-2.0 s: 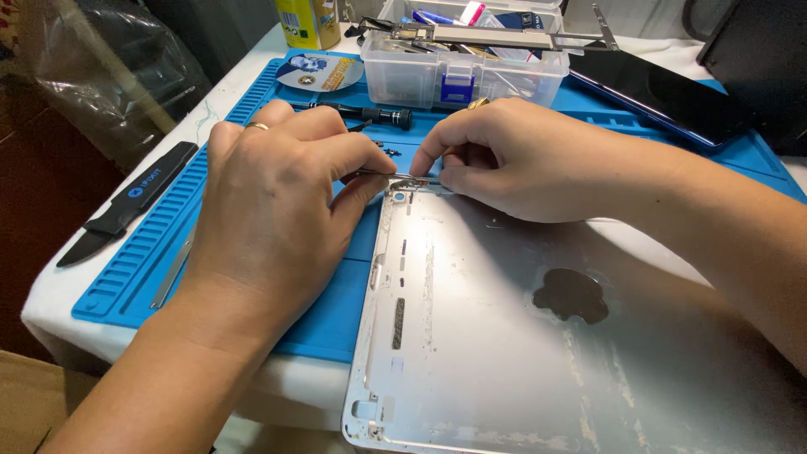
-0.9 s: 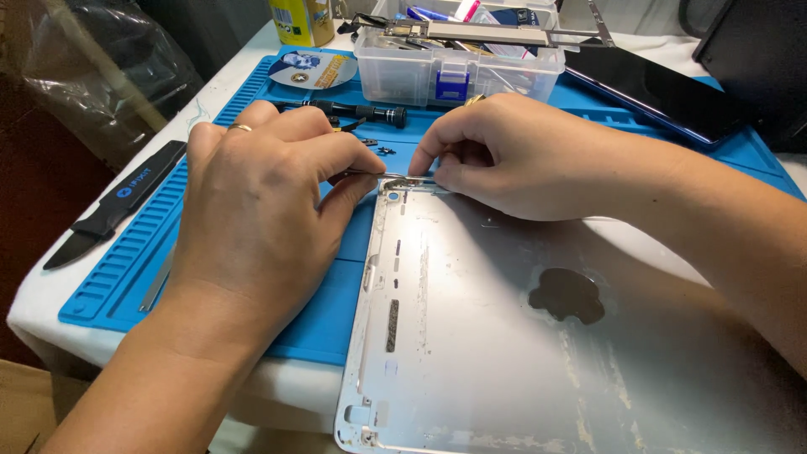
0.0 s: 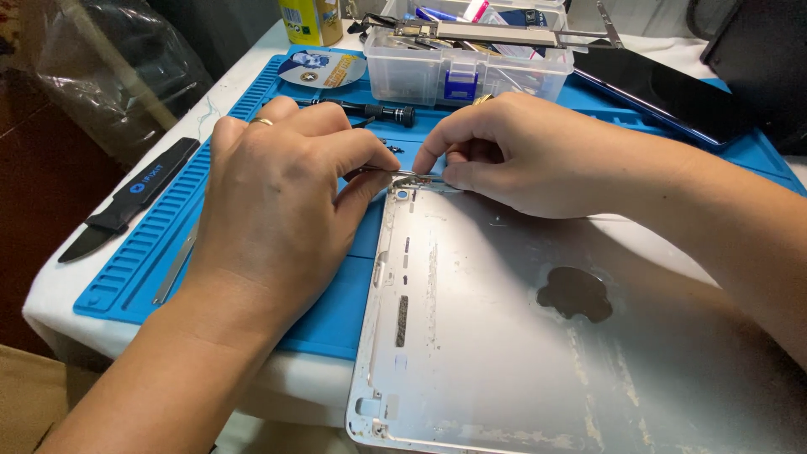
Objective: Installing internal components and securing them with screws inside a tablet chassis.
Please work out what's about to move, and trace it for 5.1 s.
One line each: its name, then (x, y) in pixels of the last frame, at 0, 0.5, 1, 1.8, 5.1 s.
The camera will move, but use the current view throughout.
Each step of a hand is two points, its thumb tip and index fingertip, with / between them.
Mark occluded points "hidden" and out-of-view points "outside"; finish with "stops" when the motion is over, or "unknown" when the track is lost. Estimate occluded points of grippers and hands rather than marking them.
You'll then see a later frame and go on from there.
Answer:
curved metal tweezers: (373, 169) (372, 169) (370, 169) (370, 170) (189, 72)
left hand: (378, 171)/(387, 173) (375, 170)/(384, 172) (375, 169)/(380, 169) (373, 170)/(382, 174) (200, 78)/(193, 49)
right hand: (451, 180)/(425, 183) (450, 167)/(426, 183) (450, 169)/(426, 178) (447, 184)/(433, 180) (600, 77)/(544, 68)

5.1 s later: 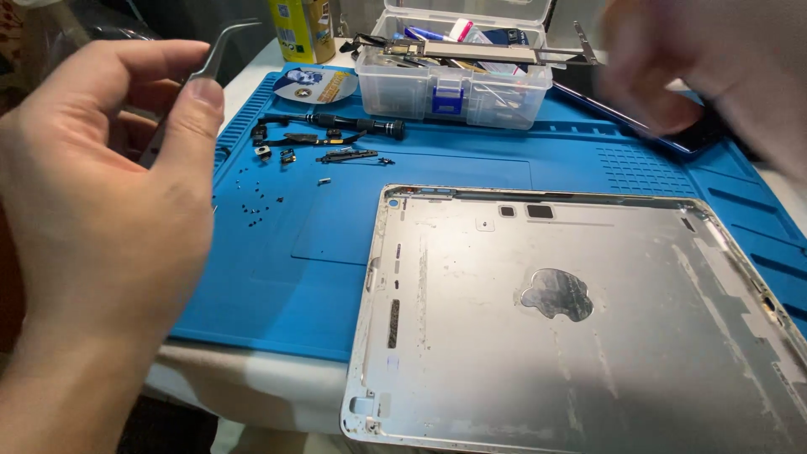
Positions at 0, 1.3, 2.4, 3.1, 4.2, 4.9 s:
curved metal tweezers: (192, 83) (385, 189) stops
left hand: (202, 89)/(196, 62) (399, 194)/(401, 199) stops
right hand: (576, 86)/(525, 78) (473, 204)/(460, 199) (456, 195)/(455, 198) (459, 198)/(454, 196) (461, 199)/(454, 192) (470, 198)/(456, 196)

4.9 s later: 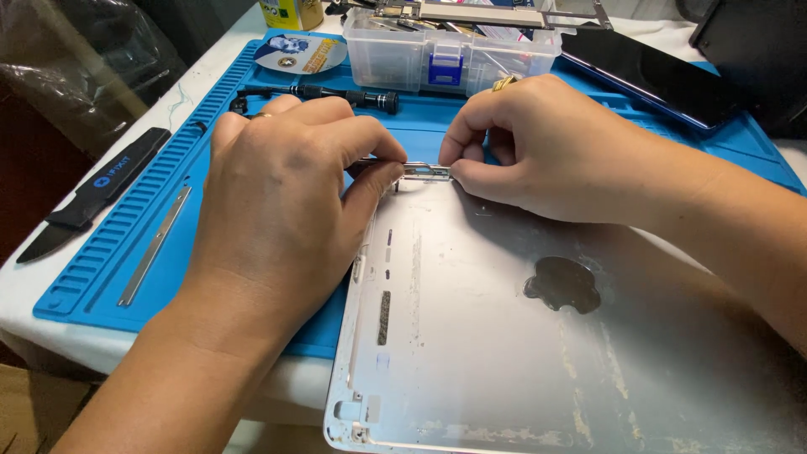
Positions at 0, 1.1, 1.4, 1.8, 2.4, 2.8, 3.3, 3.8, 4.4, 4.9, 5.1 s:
curved metal tweezers: (377, 161) (375, 160) (376, 163) (361, 158) (348, 143) (351, 146) (351, 152) (343, 150) (352, 153) (348, 151) (346, 146)
tiny silver button piece: (443, 170) (449, 171) (450, 173) (443, 159) (448, 138) (442, 143) (440, 152) (443, 142) (441, 150) stops
left hand: (389, 165)/(392, 174) (386, 166)/(388, 177) (387, 167)/(390, 179) (385, 155)/(388, 161) (376, 132)/(377, 139) (381, 138)/(380, 147) (380, 145)/(382, 154) (381, 138)/(384, 153) (386, 145)/(395, 151) (384, 143)/(388, 147) (379, 140)/(382, 144)
right hand: (465, 176)/(450, 174) (468, 176)/(449, 171) (468, 176)/(450, 169) (451, 189)/(442, 167) (449, 156)/(456, 151) (444, 165)/(465, 158) (454, 172)/(427, 146) (448, 163)/(450, 144) (438, 181)/(450, 148) (442, 173)/(458, 150) (442, 170)/(453, 147)

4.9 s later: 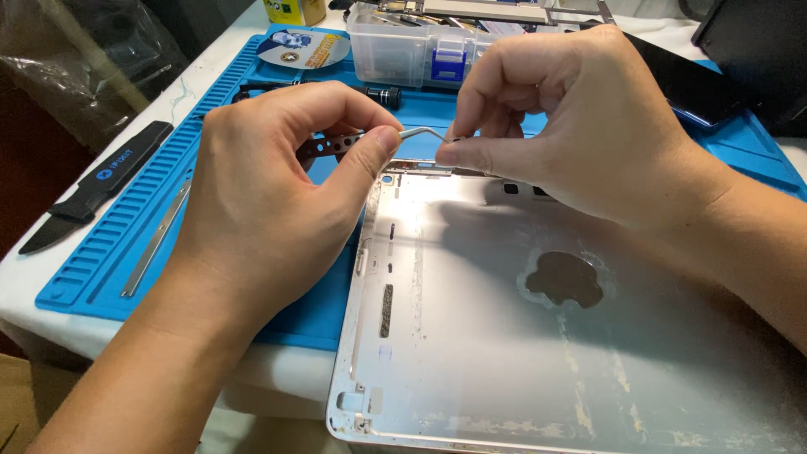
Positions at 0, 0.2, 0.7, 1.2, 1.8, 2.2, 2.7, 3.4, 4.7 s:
tiny silver button piece: (449, 140) (452, 140) (452, 142) (451, 142) (411, 165) (422, 163) stops
left hand: (391, 133)/(395, 137) (387, 131)/(390, 135) (393, 136)/(393, 138) (392, 137)/(393, 145) (364, 146)/(366, 158) (381, 147)/(379, 154) stops
right hand: (448, 166)/(464, 142) (448, 163)/(460, 139) (448, 167)/(459, 142) (448, 165)/(461, 142) (448, 164)/(433, 158) (438, 171)/(435, 172) (436, 167)/(435, 167) stops

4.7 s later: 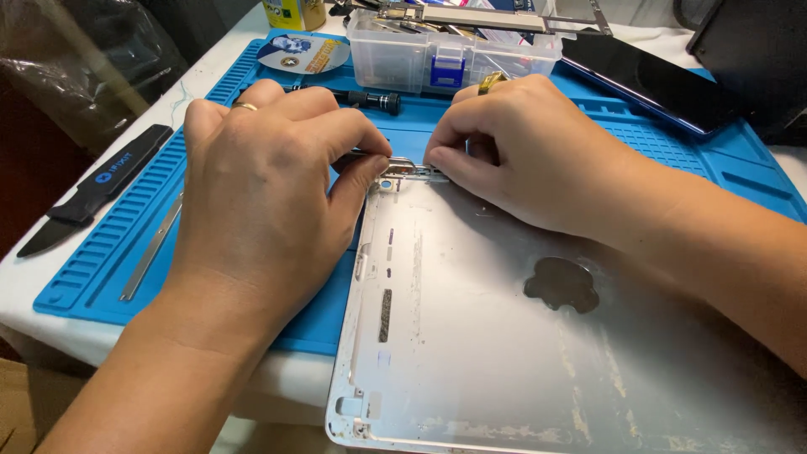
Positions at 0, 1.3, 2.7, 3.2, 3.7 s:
right hand: (437, 165)/(436, 167) (438, 172)/(435, 173) (454, 171)/(432, 172) (452, 168)/(434, 170) (466, 171)/(449, 154)

